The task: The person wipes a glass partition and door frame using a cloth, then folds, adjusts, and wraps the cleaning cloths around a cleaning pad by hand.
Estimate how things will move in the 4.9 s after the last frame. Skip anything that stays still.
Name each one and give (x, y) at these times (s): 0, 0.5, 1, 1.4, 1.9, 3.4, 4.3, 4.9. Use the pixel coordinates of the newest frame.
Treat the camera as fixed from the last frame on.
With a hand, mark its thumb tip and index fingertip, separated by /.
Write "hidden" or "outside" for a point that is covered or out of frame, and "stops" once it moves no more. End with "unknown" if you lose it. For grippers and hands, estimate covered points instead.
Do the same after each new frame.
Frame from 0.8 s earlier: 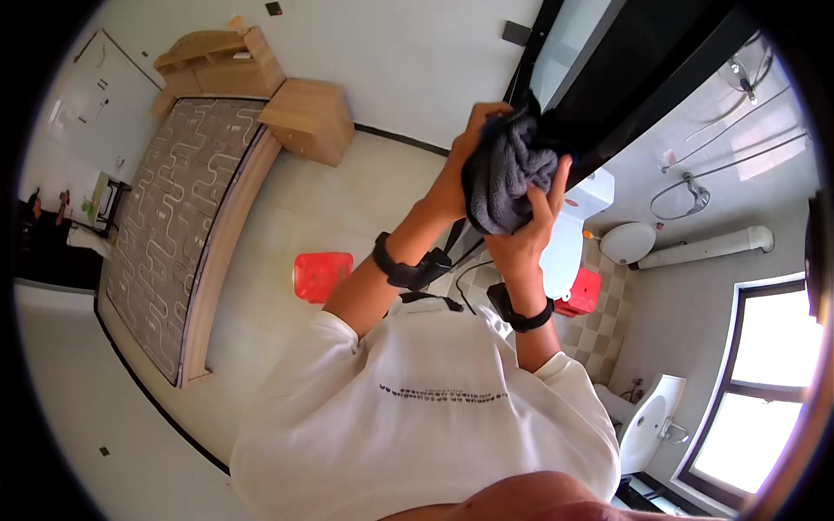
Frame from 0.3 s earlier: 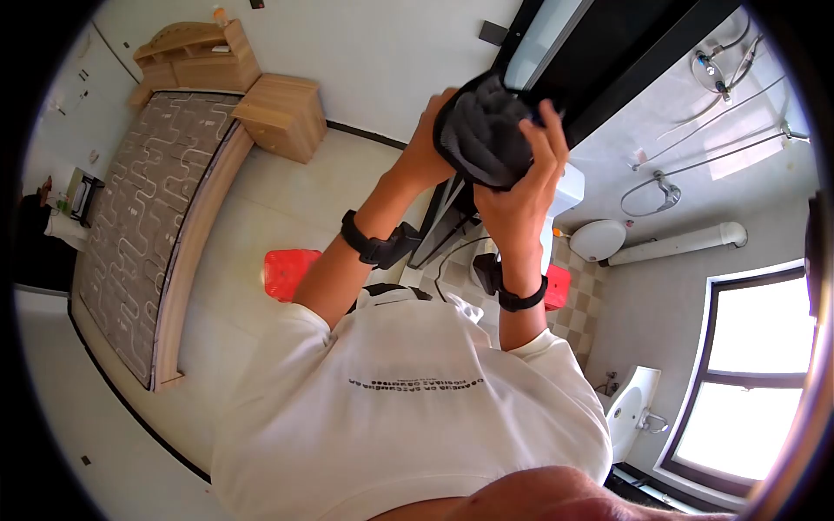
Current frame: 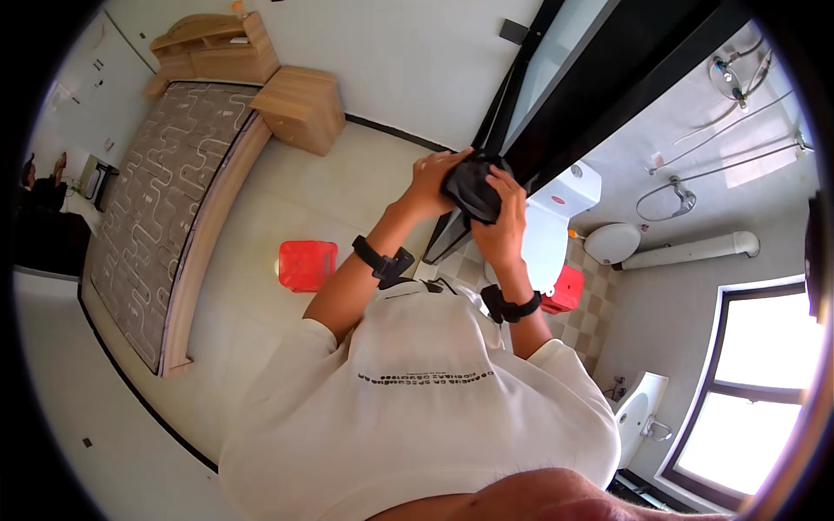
gray and blue cleaning cloth: (477, 186) (525, 203) (536, 247) (575, 206) (543, 222) (496, 185) (529, 166) (491, 202)
left hand: (466, 189)/(475, 155) (537, 194)/(547, 161) (559, 282)/(581, 283) (543, 239)/(571, 231) (526, 281)/(548, 184) (465, 191)/(476, 170) (524, 181)/(501, 116) (485, 207)/(474, 172)
right hand: (481, 203)/(493, 171) (500, 202)/(559, 185) (522, 223)/(538, 214) (585, 189)/(604, 185) (561, 186)/(581, 176) (523, 190)/(531, 172) (509, 159)/(550, 136) (498, 205)/(520, 176)

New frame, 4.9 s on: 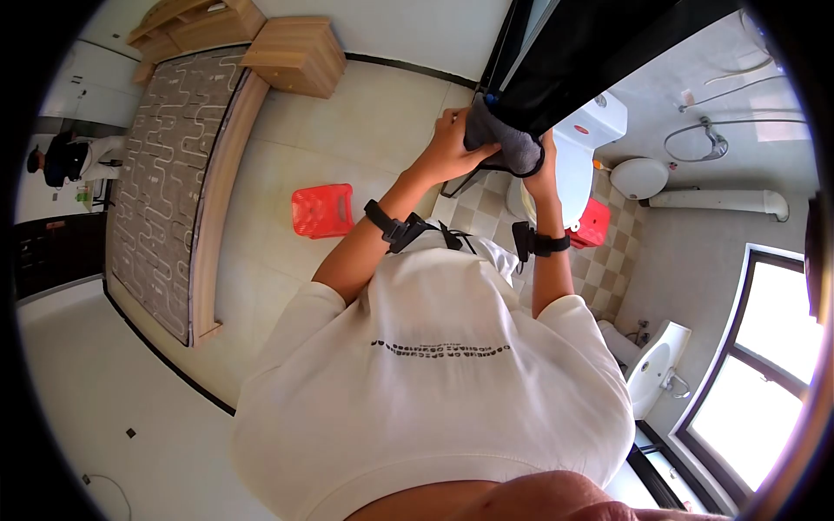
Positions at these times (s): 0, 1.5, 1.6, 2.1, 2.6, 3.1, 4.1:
gray and blue cleaning cloth: (503, 137) (541, 73) (574, 39) (546, 67) (546, 78) (521, 105) (368, 28)
left hand: (495, 142)/(480, 103) (502, 36)/(486, 15) (527, 7)/outside (519, 76)/(509, 38) (564, 77)/(536, 24) (530, 115)/(515, 74) (341, 27)/(358, 37)
right hand: (511, 139)/(536, 106) (590, 113)/(656, 100) (640, 84)/(690, 86) (597, 82)/(622, 68) (584, 89)/(611, 79) (545, 121)/(569, 107) (394, 0)/outside

